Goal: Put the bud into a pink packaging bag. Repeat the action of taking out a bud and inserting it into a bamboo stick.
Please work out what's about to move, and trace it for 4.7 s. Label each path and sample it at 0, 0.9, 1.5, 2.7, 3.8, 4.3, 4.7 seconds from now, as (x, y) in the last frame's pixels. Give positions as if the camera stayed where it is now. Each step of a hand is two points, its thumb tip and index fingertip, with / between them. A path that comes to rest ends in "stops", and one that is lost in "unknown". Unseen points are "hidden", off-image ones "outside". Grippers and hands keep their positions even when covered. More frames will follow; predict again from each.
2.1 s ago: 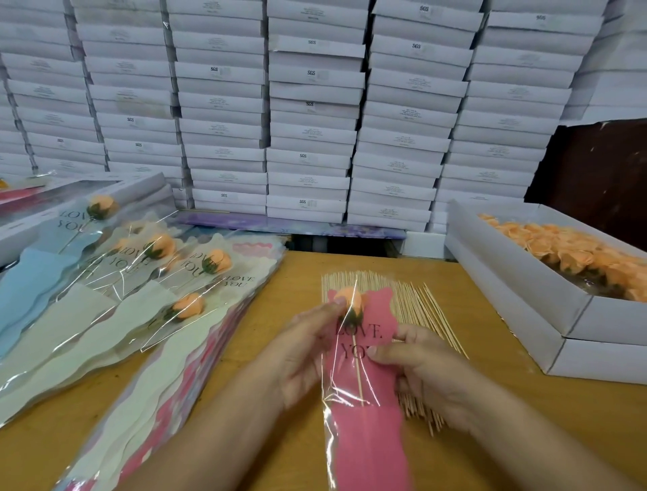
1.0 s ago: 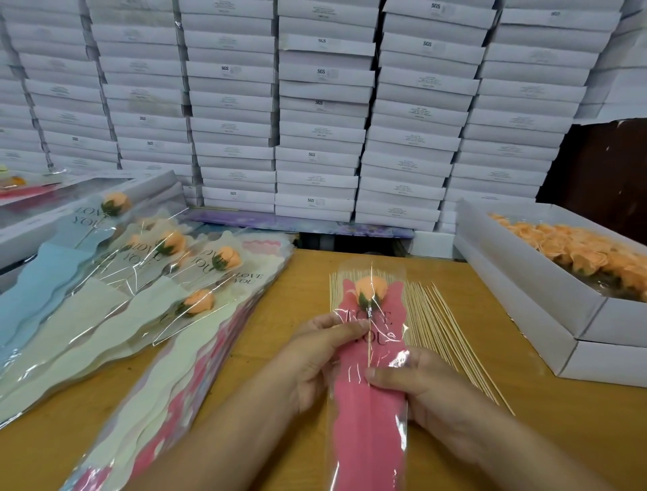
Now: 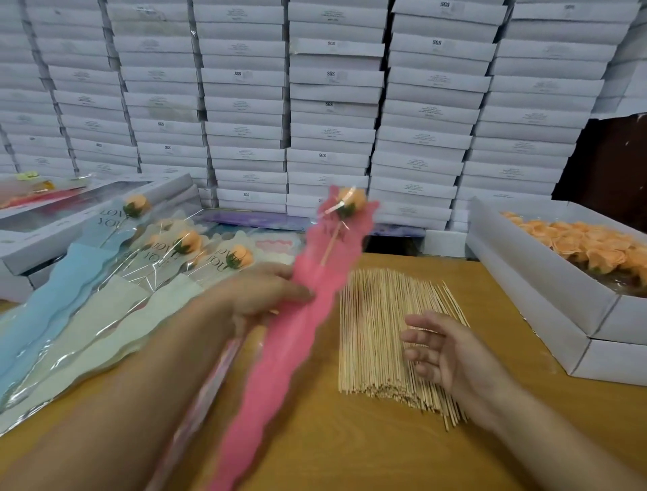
pink packaging bag with an orange rose: (293, 329) (85, 301) (121, 248) (102, 289) stops
orange rose bud: hidden hidden hidden hidden hidden (614, 217) (481, 219)
left hand: (308, 299)/(315, 295) (96, 290)/(69, 259) (140, 273)/(131, 260) (361, 326)/(357, 318) (356, 323)/(355, 327) (357, 324)/(355, 322) (351, 314)/(346, 304)
right hand: (421, 311)/(401, 319) (418, 320)/(402, 321) (418, 321)/(402, 321) (506, 251)/(499, 229) (574, 274)/(589, 279) (614, 230)/(624, 235) (498, 218)/(480, 213)

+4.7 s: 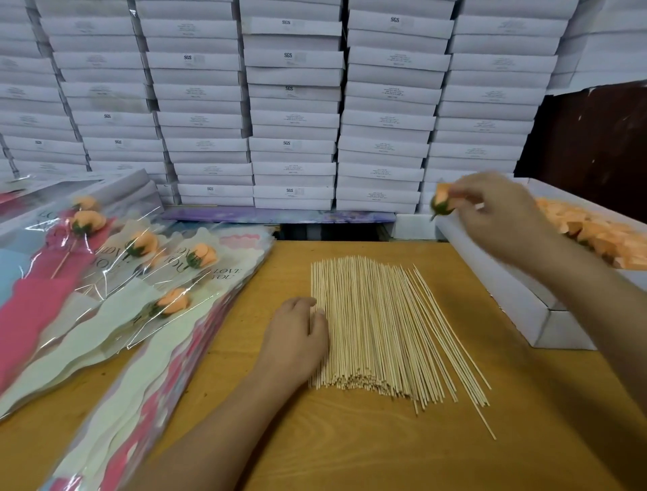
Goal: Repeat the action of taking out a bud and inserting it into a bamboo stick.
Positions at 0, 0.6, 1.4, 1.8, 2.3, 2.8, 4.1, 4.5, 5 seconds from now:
orange rose bud: (443, 199) (325, 307) (299, 291) (297, 291) (291, 287) (267, 276) (262, 275) (263, 275) (256, 275)
bamboo stick: hidden hidden hidden (382, 322) (398, 311) (407, 307) (395, 319) stops
left hand: (320, 306)/(316, 296) (345, 319)/(347, 320) (319, 291)/(317, 297) (314, 291)/(312, 292) (305, 288)/(307, 292) (277, 274)/(291, 278) (273, 272)/(286, 275) (275, 275)/(284, 277) (267, 269)/(278, 274)
right hand: (459, 198)/(442, 194) (340, 334)/(319, 308) (367, 321)/(385, 330) (384, 321)/(379, 347) (409, 330)/(405, 335) (460, 336)/(445, 339) (457, 344)/(449, 353) (444, 344)/(434, 344) (453, 339)/(442, 341)

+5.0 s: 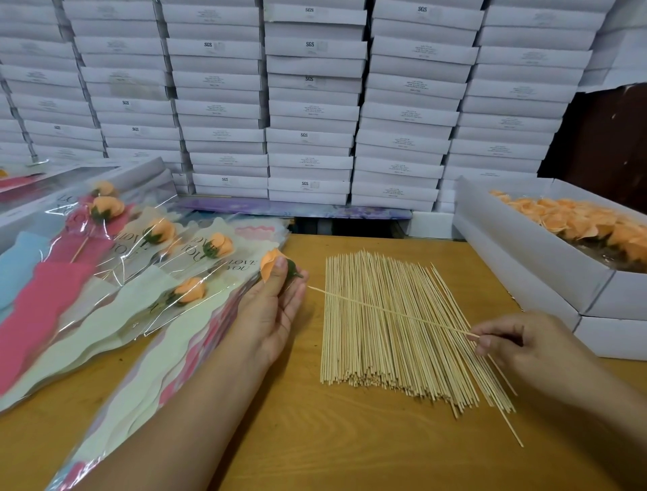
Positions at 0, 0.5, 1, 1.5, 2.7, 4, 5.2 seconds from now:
bamboo stick: (414, 318) (413, 315) (413, 314) (414, 315) (409, 311) (407, 312) (403, 327)
right hand: (476, 341)/(466, 342) (476, 337)/(463, 337) (475, 337)/(465, 341) (475, 339)/(461, 339) (461, 335)/(468, 336) (463, 334)/(466, 343) (456, 342)/(459, 372)

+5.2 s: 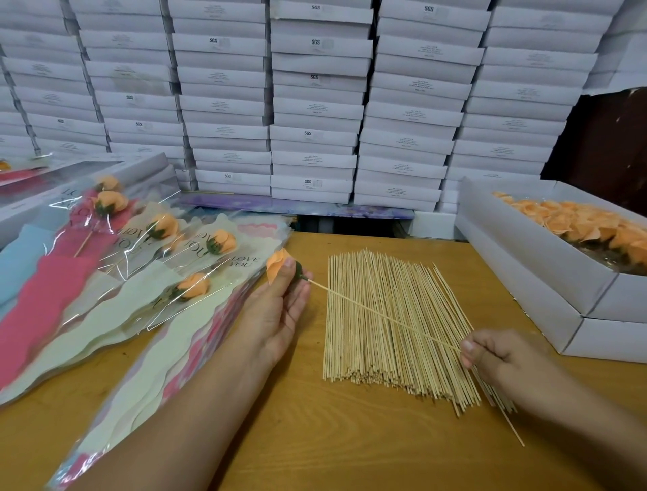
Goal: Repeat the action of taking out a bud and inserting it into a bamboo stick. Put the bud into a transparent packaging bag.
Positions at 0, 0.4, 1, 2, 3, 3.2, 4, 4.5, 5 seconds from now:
orange rose bud: (281, 265) (284, 260) (319, 274) (350, 295) (410, 260) (410, 260) (409, 262) stops
bamboo stick: (406, 326) (412, 347) (384, 384) (380, 402) (427, 380) (430, 381) stops
transparent pale green LOVE YOU packaging bag: (176, 336) (176, 336) (176, 336) (176, 336) (225, 285) (225, 286) (171, 333) (224, 289) (239, 291)
left hand: (295, 264)/(303, 269) (294, 253)/(306, 264) (329, 270)/(339, 285) (362, 291)/(363, 303) (212, 308)/(199, 321) (192, 309)/(199, 312) (200, 295)/(192, 307) (196, 300)/(216, 289) (223, 300)/(220, 311)
right hand: (458, 342)/(461, 372) (455, 381)/(443, 385) (388, 416)/(375, 395) (364, 390)/(360, 379) (414, 361)/(402, 344) stops

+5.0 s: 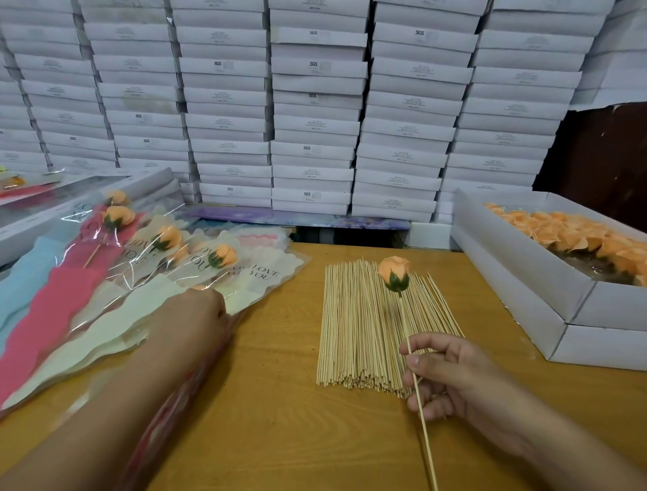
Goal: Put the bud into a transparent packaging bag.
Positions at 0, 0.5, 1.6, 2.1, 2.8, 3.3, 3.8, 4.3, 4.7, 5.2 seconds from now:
orange rose bud: (394, 273) (395, 272) (398, 272) (403, 266) (422, 251) (379, 266) (402, 256) (406, 254) (432, 231) (487, 75)
bamboo stick: (417, 388) (417, 387) (420, 386) (422, 379) (428, 369) (404, 379) (420, 367) (426, 364) (439, 351) (444, 205)
transparent pale green LOVE YOU packaging bag: (238, 299) (242, 301) (226, 342) (307, 375) (398, 394) (369, 411) (374, 417) (364, 421) (360, 422) (358, 420)
left hand: (223, 308)/(220, 318) (231, 316)/(228, 320) (256, 318)/(241, 287) (315, 320)/(317, 297) (395, 424)/(408, 406) (368, 311)/(365, 308) (368, 338)/(372, 337) (380, 360)/(379, 343) (388, 365)/(378, 338) (385, 364)/(378, 342)
right hand: (401, 365)/(393, 353) (402, 364)/(393, 353) (404, 363)/(396, 352) (410, 360)/(400, 346) (417, 324)/(408, 314) (389, 366)/(381, 355) (410, 354)/(399, 342) (416, 348)/(402, 331) (432, 321)/(419, 305) (456, 146)/(453, 144)

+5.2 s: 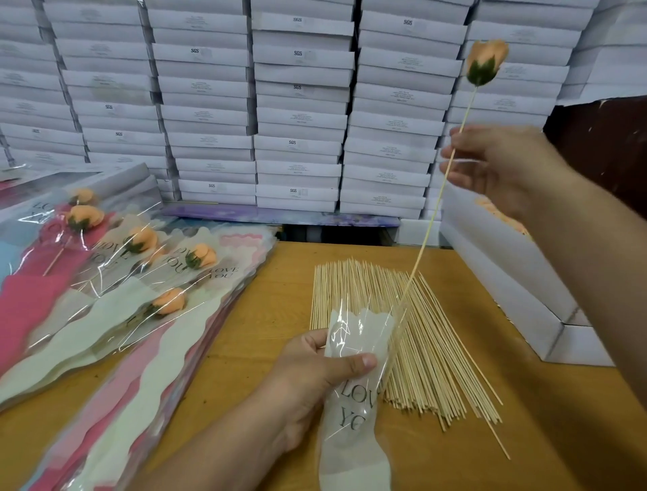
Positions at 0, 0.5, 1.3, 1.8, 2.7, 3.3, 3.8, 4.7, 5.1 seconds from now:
orange rose bud: (485, 63) (467, 84) (401, 148) (380, 176) (360, 198) (381, 214) (352, 252) (365, 278) (359, 285)
bamboo stick: (439, 202) (432, 214) (391, 264) (376, 304) (362, 333) (376, 349) (369, 381) (374, 400) (370, 404)
transparent pale green LOVE YOU packaging bag: (354, 445) (354, 447) (361, 445) (366, 440) (354, 439) (359, 447) (355, 440) (356, 451) (353, 447)
left hand: (381, 376)/(372, 350) (379, 378)/(366, 346) (372, 360)/(367, 341) (358, 340)/(364, 336) (367, 363)/(354, 336) (378, 383)/(356, 352) (371, 370)/(360, 342) (376, 388)/(358, 353) (371, 379)/(354, 348)
right hand: (451, 139)/(448, 137) (439, 158)/(437, 155) (388, 222)/(385, 216) (370, 247)/(367, 243) (350, 274)/(351, 266) (374, 241)/(367, 245) (346, 282)/(342, 287) (372, 236)/(357, 237) (366, 248)/(346, 267)

